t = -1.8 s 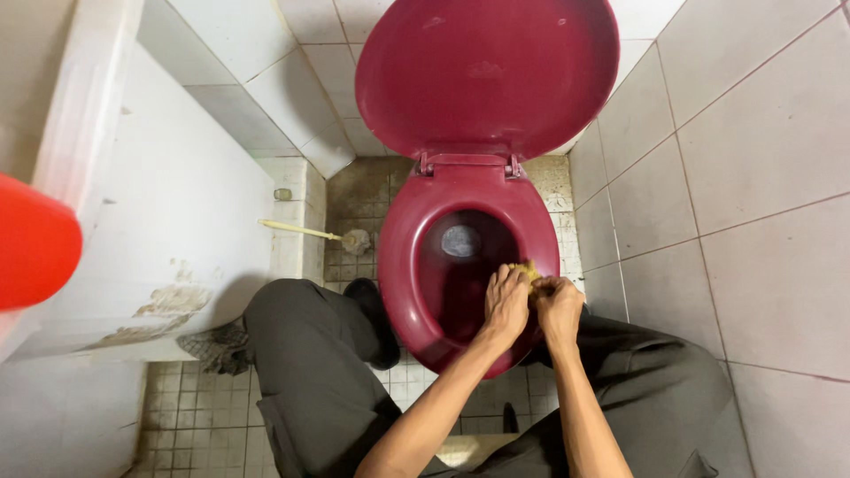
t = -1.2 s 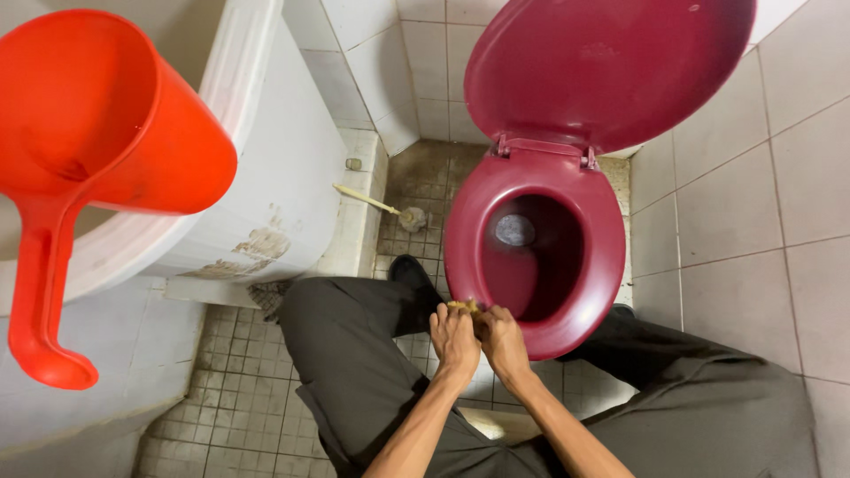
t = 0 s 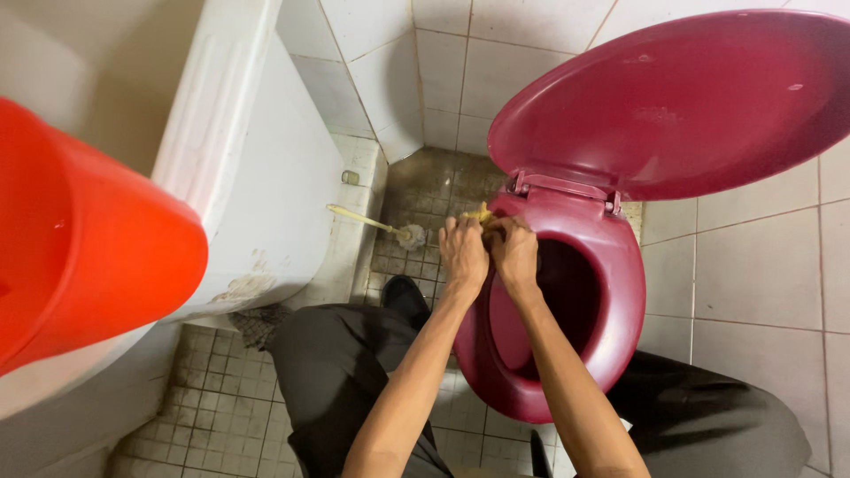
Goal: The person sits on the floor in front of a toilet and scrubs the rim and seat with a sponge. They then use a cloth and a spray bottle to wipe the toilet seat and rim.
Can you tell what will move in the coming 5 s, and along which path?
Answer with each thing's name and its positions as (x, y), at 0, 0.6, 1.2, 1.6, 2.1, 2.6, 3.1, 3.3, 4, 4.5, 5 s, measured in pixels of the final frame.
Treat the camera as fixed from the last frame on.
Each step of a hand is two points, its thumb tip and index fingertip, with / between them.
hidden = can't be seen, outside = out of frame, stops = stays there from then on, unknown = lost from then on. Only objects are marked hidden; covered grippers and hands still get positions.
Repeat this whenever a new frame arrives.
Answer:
yellow sponge: (479, 218) (451, 345) (576, 390) (620, 332) (600, 224) (499, 211) (631, 263) (630, 320) (477, 364) (490, 240) (500, 201)
left hand: (476, 236)/(478, 227) (454, 374)/(458, 364) (567, 386)/(576, 381) (606, 331)/(620, 321) (604, 235)/(604, 225) (502, 224)/(503, 219) (628, 265)/(634, 262) (628, 319)/(633, 318) (469, 372)/(476, 361) (479, 252)/(484, 240) (494, 214)/(496, 203)
right hand: (494, 235)/(494, 226) (471, 361)/(468, 353) (586, 387)/(587, 382) (630, 335)/(633, 327) (614, 233)/(614, 222) (510, 218)/(507, 209) (634, 272)/(637, 267) (635, 323)/(634, 320) (486, 368)/(486, 360) (496, 247)/(496, 238) (510, 214)/(511, 205)

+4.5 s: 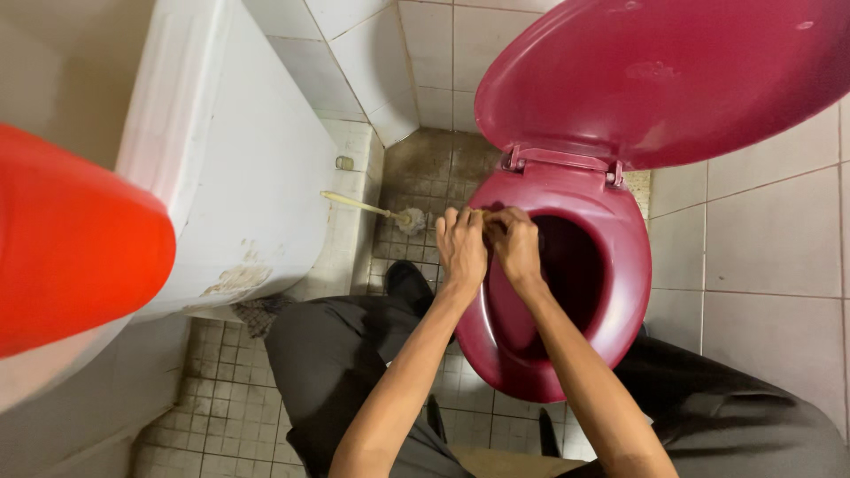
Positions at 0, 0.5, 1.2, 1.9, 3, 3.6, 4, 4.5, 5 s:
yellow sponge: (483, 218) (493, 176) (471, 331) (491, 340) (512, 176) (511, 249) (510, 297) (510, 356) (466, 284)
left hand: (473, 231)/(478, 218) (486, 190)/(489, 179) (469, 344)/(471, 341) (486, 356)/(491, 339) (504, 183)/(509, 177) (631, 238)/(631, 229) (619, 334)/(615, 330) (502, 367)/(507, 363) (451, 290)/(457, 275)
right hand: (490, 224)/(489, 215) (504, 189)/(505, 179) (481, 345)/(482, 336) (500, 354)/(501, 346) (518, 183)/(517, 175) (640, 239)/(643, 237) (624, 331)/(625, 329) (513, 361)/(515, 356) (468, 283)/(467, 273)

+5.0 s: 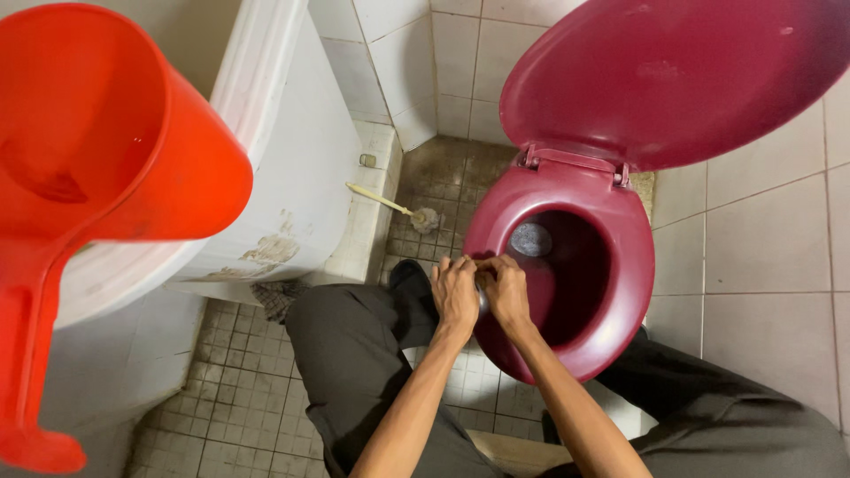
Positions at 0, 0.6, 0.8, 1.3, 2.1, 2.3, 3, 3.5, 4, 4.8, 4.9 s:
yellow sponge: (479, 275) (500, 181) (499, 192) (485, 277) (492, 298) (490, 254) (501, 169) (485, 219) (499, 316) (494, 285) (492, 265)
left hand: (465, 280)/(472, 266) (493, 190)/(497, 184) (487, 201)/(492, 184) (470, 276)/(475, 261) (478, 305)/(483, 287) (478, 260)/(481, 245) (493, 181)/(496, 178) (481, 232)/(482, 225) (490, 318)/(489, 307) (482, 295)/(479, 271) (481, 274)/(481, 251)
right hand: (482, 274)/(481, 265) (507, 192)/(507, 183) (504, 202)/(505, 193) (489, 281)/(487, 272) (495, 300)/(495, 292) (494, 260)/(495, 252) (508, 181)/(507, 175) (495, 231)/(494, 223) (502, 321)/(500, 317) (498, 292)/(497, 284) (498, 273)/(496, 264)

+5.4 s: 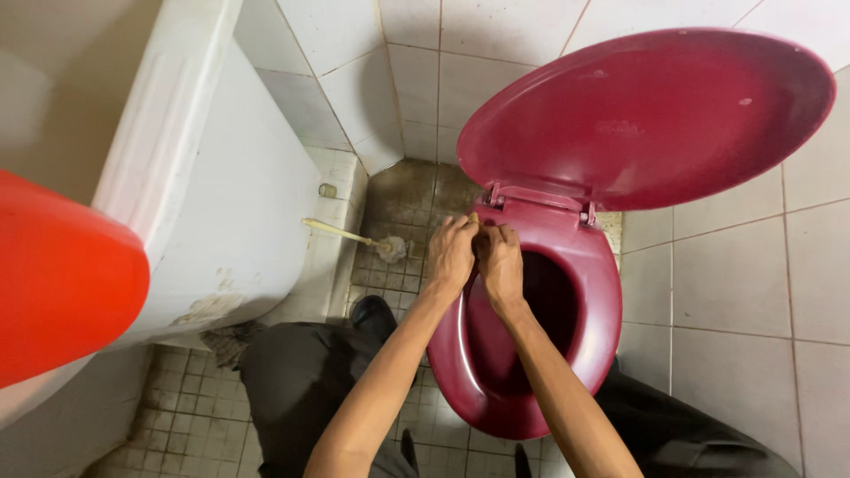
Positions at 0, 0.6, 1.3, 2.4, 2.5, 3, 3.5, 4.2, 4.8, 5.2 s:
yellow sponge: (475, 222) (504, 224) (446, 353) (570, 388) (578, 378) (607, 299) (595, 230) (597, 378) (471, 387) (462, 324)
left hand: (464, 237)/(474, 228) (494, 222)/(504, 205) (432, 359)/(436, 362) (555, 390)/(568, 384) (567, 379)/(579, 373) (593, 304)/(602, 299) (582, 234)/(588, 227) (590, 378)/(591, 369) (466, 392)/(466, 386) (455, 329)/(456, 325)
right hand: (484, 244)/(483, 229) (510, 237)/(509, 224) (452, 369)/(450, 359) (574, 385)/(580, 382) (587, 375)/(590, 372) (613, 299)/(617, 295) (602, 231)/(604, 226) (598, 376)/(598, 372) (478, 390)/(477, 384) (465, 329)/(466, 325)

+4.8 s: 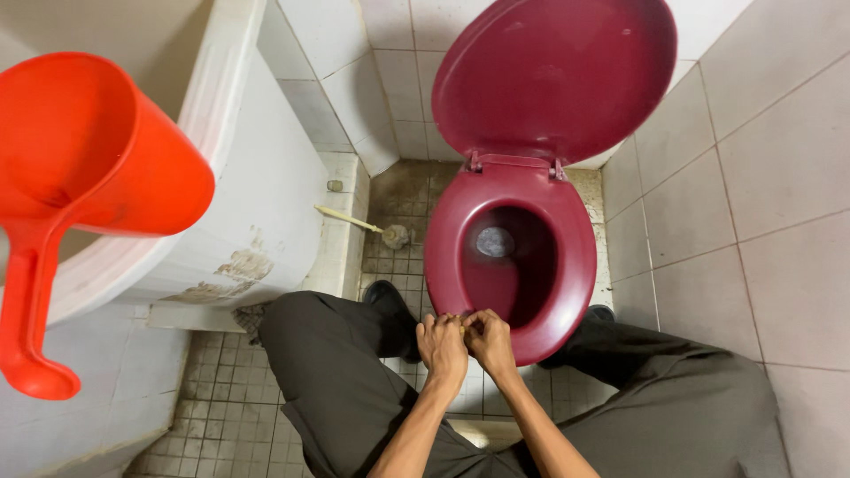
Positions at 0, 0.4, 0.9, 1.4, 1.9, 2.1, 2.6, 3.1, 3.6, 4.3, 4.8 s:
yellow sponge: (464, 325) (449, 270) (481, 181) (555, 189) (580, 284) (559, 334) (467, 327) (443, 261) (472, 183) (454, 305) (456, 330)
left hand: (458, 328)/(459, 325) (444, 274)/(445, 272) (473, 190)/(477, 181) (555, 200)/(556, 196) (579, 295)/(581, 292) (551, 337)/(555, 332) (462, 336)/(466, 331) (440, 266)/(441, 262) (465, 188)/(468, 182) (447, 309)/(451, 304) (455, 332)/(452, 330)
right hand: (469, 329)/(469, 323) (454, 276)/(454, 272) (486, 194)/(486, 183) (565, 202)/(567, 198) (586, 297)/(589, 297) (561, 338)/(561, 333) (474, 339)/(474, 333) (451, 268)/(451, 262) (480, 189)/(478, 183) (462, 311)/(461, 306) (468, 327)/(470, 322)

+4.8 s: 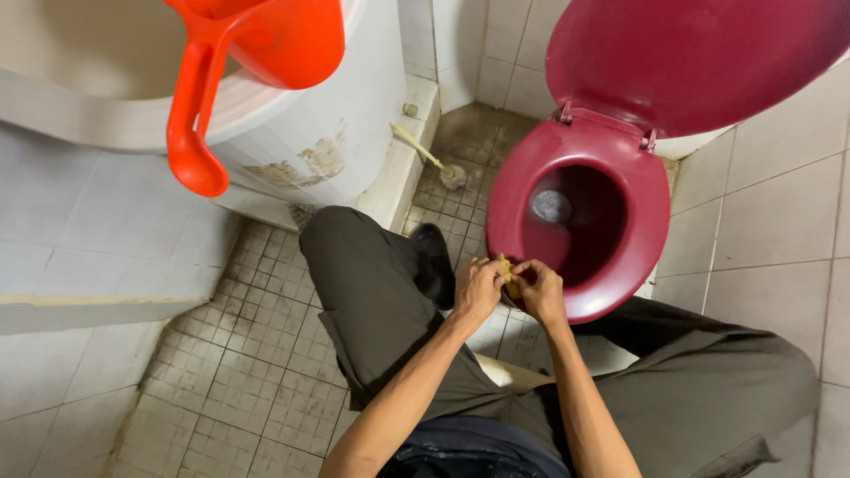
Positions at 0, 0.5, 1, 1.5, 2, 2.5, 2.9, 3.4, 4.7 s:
yellow sponge: (506, 275) (469, 247) (422, 200) (375, 201) (368, 195) stops
grey checkered cloth: (301, 214) (301, 214) (301, 214) (301, 214) (295, 212) (288, 211) (358, 180) (436, 136) (435, 95)
left hand: (503, 277)/(500, 275) (466, 254)/(466, 238) (411, 197)/(411, 188) (361, 198)/(348, 186) (328, 217)/(316, 219) (336, 230)/(324, 228) (383, 202)/(367, 195) (409, 151)/(407, 156) (442, 125)/(443, 122)
right hand: (515, 276)/(518, 272) (475, 252)/(477, 250) (423, 191)/(422, 187) (431, 223)/(430, 214) (421, 238)/(422, 229) (427, 240)/(428, 232) (403, 182)/(397, 174) (449, 138)/(456, 125) (437, 127)/(447, 96)

